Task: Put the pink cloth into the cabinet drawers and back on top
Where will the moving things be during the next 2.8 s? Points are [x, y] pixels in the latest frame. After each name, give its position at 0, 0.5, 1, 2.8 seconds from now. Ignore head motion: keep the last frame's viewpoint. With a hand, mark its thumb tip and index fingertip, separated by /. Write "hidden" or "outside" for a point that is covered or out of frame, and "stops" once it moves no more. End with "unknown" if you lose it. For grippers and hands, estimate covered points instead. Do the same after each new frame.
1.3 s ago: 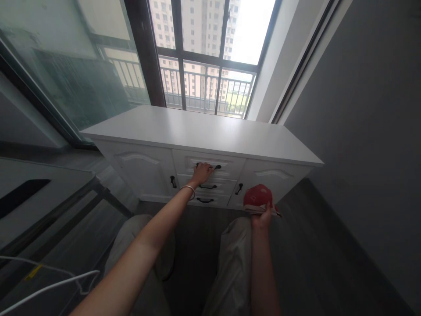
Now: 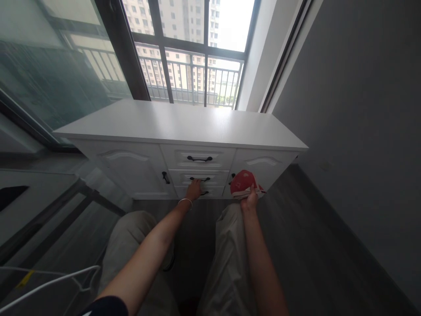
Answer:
white drawer with black handle: [199, 179] [200, 179] [200, 179] [196, 204]
left hand: [201, 191]/[203, 180] [202, 192]/[202, 179] [203, 194]/[203, 180] [136, 220]/[135, 210]

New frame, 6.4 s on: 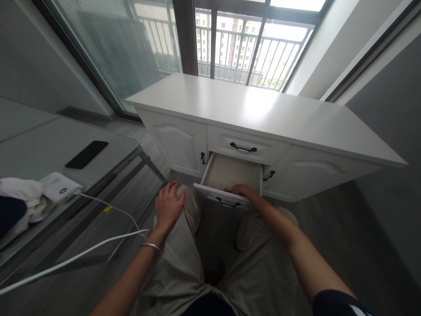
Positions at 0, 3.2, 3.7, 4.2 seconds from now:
left hand: [182, 191]/[180, 184] [190, 191]/[189, 184] [188, 191]/[186, 184] [186, 191]/[185, 184]

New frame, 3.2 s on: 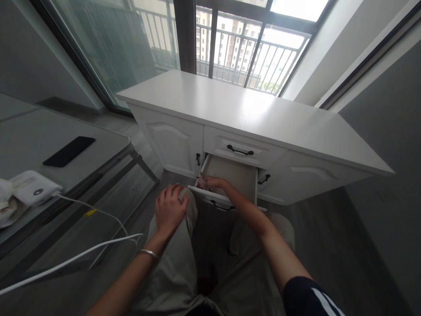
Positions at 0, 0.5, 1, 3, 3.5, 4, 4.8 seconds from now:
pink cloth: [201, 183] hidden hidden hidden hidden hidden [257, 181]

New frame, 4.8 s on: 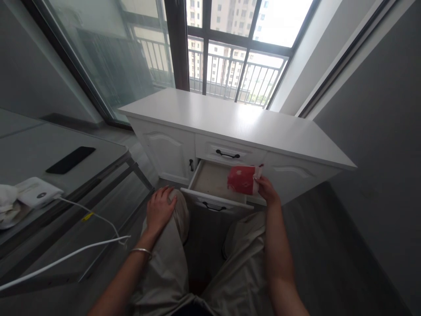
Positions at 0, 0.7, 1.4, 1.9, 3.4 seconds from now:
pink cloth: [243, 180] [265, 172] [261, 176] stops
white drawer with black handle: [216, 197] [216, 197] [216, 198] [218, 188] [222, 173]
left hand: [175, 196]/[174, 188] [195, 207]/[199, 201] [218, 219]/[220, 209] [220, 205]/[222, 196] [215, 178]/[218, 172]
right hand: [253, 179]/[252, 175] [276, 177]/[275, 171] [271, 176]/[270, 172] stops

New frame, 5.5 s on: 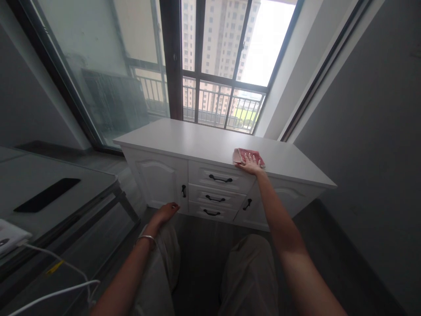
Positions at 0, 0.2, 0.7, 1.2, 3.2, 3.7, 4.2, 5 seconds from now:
right hand: [234, 164]/[243, 156] [239, 163]/[244, 158] [233, 211]/[240, 220] [227, 219]/[235, 225] [231, 219]/[237, 226] [231, 219]/[237, 226] [231, 218]/[238, 225] [235, 215]/[240, 224]

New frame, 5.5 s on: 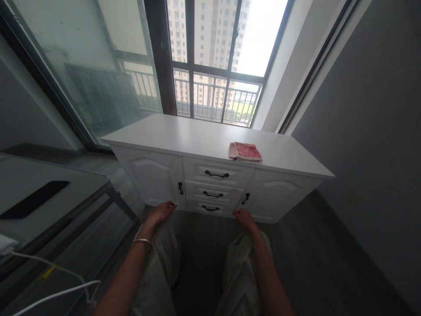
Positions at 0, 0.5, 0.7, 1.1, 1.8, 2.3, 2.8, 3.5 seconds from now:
left hand: [176, 205]/[175, 207] [176, 205]/[175, 207] [175, 205]/[174, 207] [175, 205]/[174, 207] [175, 205]/[174, 207] [175, 205]/[174, 207] [175, 205]/[174, 207] [190, 190]/[191, 182]

